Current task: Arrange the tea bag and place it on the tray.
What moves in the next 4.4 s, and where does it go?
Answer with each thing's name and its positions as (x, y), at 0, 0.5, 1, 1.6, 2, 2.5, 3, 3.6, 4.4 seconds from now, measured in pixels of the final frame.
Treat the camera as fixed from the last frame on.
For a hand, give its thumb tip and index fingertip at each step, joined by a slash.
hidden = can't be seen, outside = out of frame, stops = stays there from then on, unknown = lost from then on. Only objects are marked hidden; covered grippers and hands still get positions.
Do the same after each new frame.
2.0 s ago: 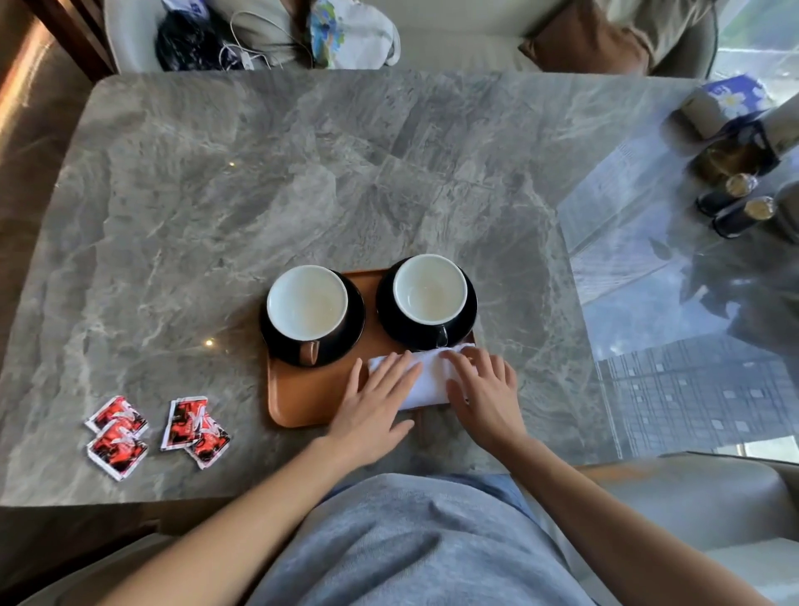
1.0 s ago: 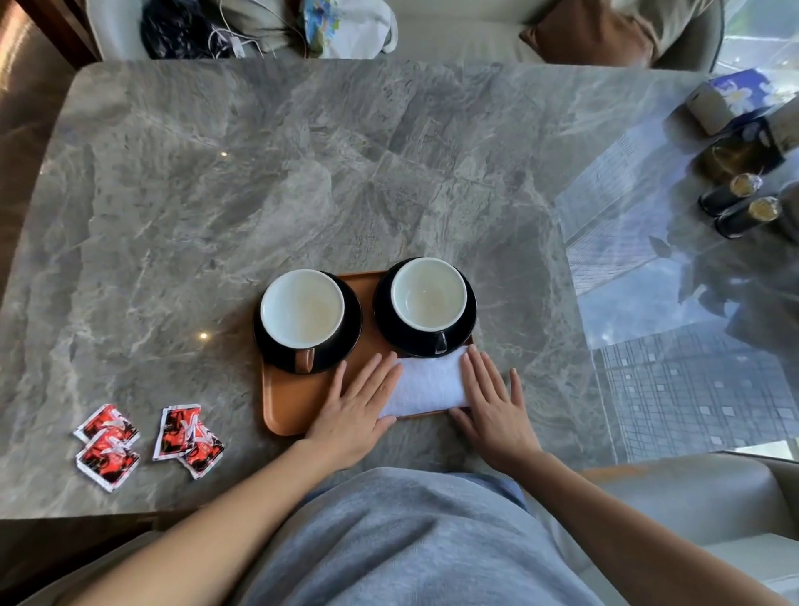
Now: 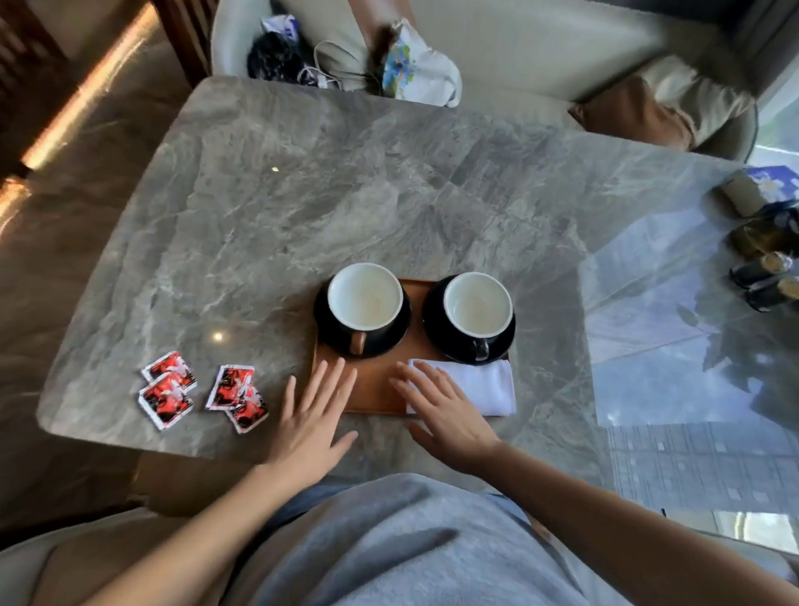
red tea bag packet: (230, 386) (230, 386) (240, 381) (232, 406) (210, 428) (235, 435) hidden hidden hidden
red tea bag packet: (248, 411) (248, 411) (248, 411) (264, 407) (266, 410) (226, 408) (184, 474) (199, 443) hidden
red tea bag packet: (165, 400) (165, 400) (165, 400) (165, 400) (165, 400) (165, 400) (165, 404) (184, 420) (208, 446)
red tea bag packet: (169, 370) (169, 370) (169, 370) (169, 370) (169, 370) (169, 370) (169, 370) (169, 370) (242, 391)
left hand: (357, 429)/(350, 367) (232, 410)/(214, 379) (241, 389)/(225, 369) (244, 407)/(233, 405) (218, 429)/(214, 411) (225, 420)/(240, 410) (188, 455)/(201, 447) (204, 429)/(204, 419) (215, 441)/(223, 431)
right hand: (408, 423)/(395, 379) (273, 411)/(249, 373) (253, 416)/(235, 355) (281, 409)/(252, 381) (281, 403)/(249, 382) (235, 415)/(228, 413) (170, 408)/(141, 399) (209, 410)/(198, 414) (244, 367)/(233, 372)

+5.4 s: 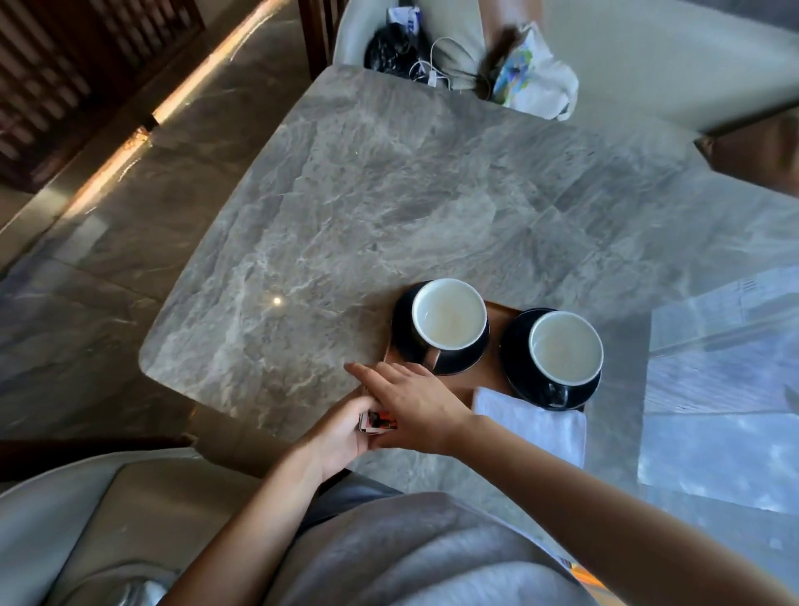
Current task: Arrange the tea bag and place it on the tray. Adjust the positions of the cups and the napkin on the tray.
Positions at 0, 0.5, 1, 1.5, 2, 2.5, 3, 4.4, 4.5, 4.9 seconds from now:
red tea bag packet: (377, 421) (400, 406) (391, 386) (414, 400) (418, 405) (418, 406) (415, 406) (421, 401) (423, 399) (446, 383)
left hand: (386, 401)/(404, 383) (405, 398)/(417, 395) (386, 384)/(407, 381) (394, 410)/(403, 367) (396, 412)/(415, 373) (401, 420)/(420, 383) (404, 418)/(414, 382) (409, 421)/(416, 387) (411, 423)/(416, 382) (478, 356)/(491, 376)
right hand: (367, 439)/(350, 359) (387, 422)/(381, 348) (407, 399)/(418, 390) (419, 404)/(412, 388) (418, 404)/(404, 384) (450, 379)/(418, 400) (433, 373)/(419, 398) (441, 375)/(422, 405) (438, 376)/(421, 392) (463, 299)/(433, 281)

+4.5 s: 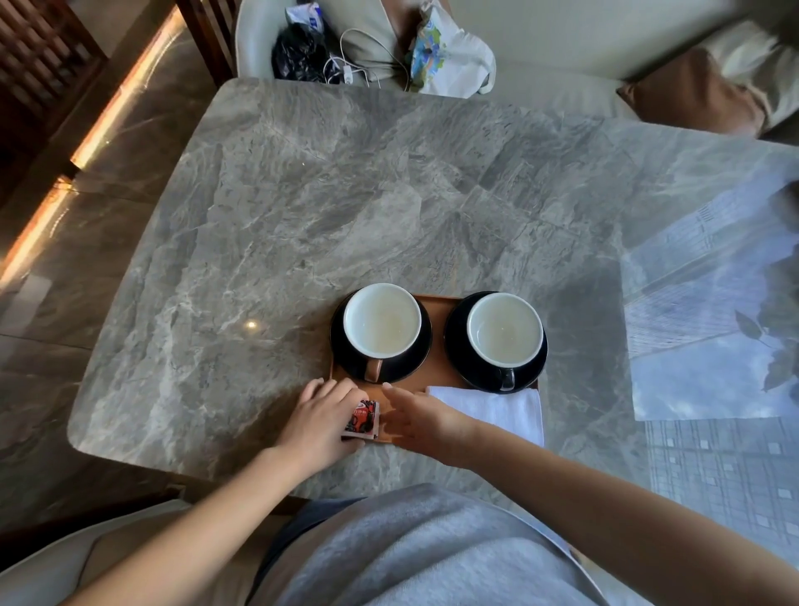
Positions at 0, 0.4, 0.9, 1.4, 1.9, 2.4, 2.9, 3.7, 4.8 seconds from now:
left hand: (366, 438)/(367, 394) (413, 360)/(433, 376) (404, 342)/(422, 347) (377, 354)/(368, 351) (355, 334)/(352, 315) (345, 322)/(350, 307) (345, 329)/(345, 316) (482, 330)/(480, 316) (473, 320)/(476, 309)
right hand: (377, 389)/(367, 408) (391, 304)/(358, 291) (367, 298)/(339, 298) (404, 308)/(386, 290) (392, 333)/(399, 276) (393, 338)/(407, 288) (392, 331)/(407, 282) (489, 312)/(458, 312) (529, 340)/(540, 364)

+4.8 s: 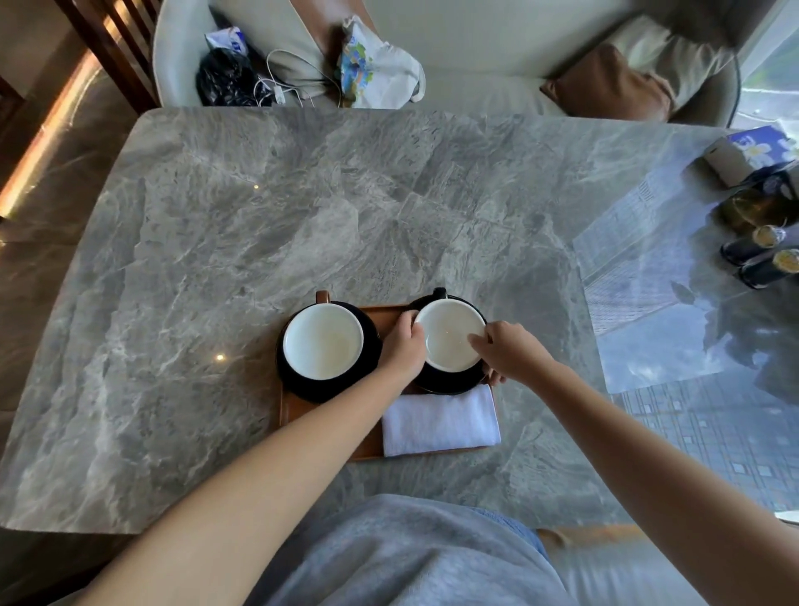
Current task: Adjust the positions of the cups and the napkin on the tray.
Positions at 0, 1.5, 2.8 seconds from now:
white folded napkin: (441, 421) (439, 425) (426, 428)
left hand: (417, 324)/(421, 312) (391, 449)/(409, 422) (378, 468)/(389, 411)
right hand: (474, 336)/(488, 357) (475, 424)/(477, 413) (456, 431)/(448, 403)

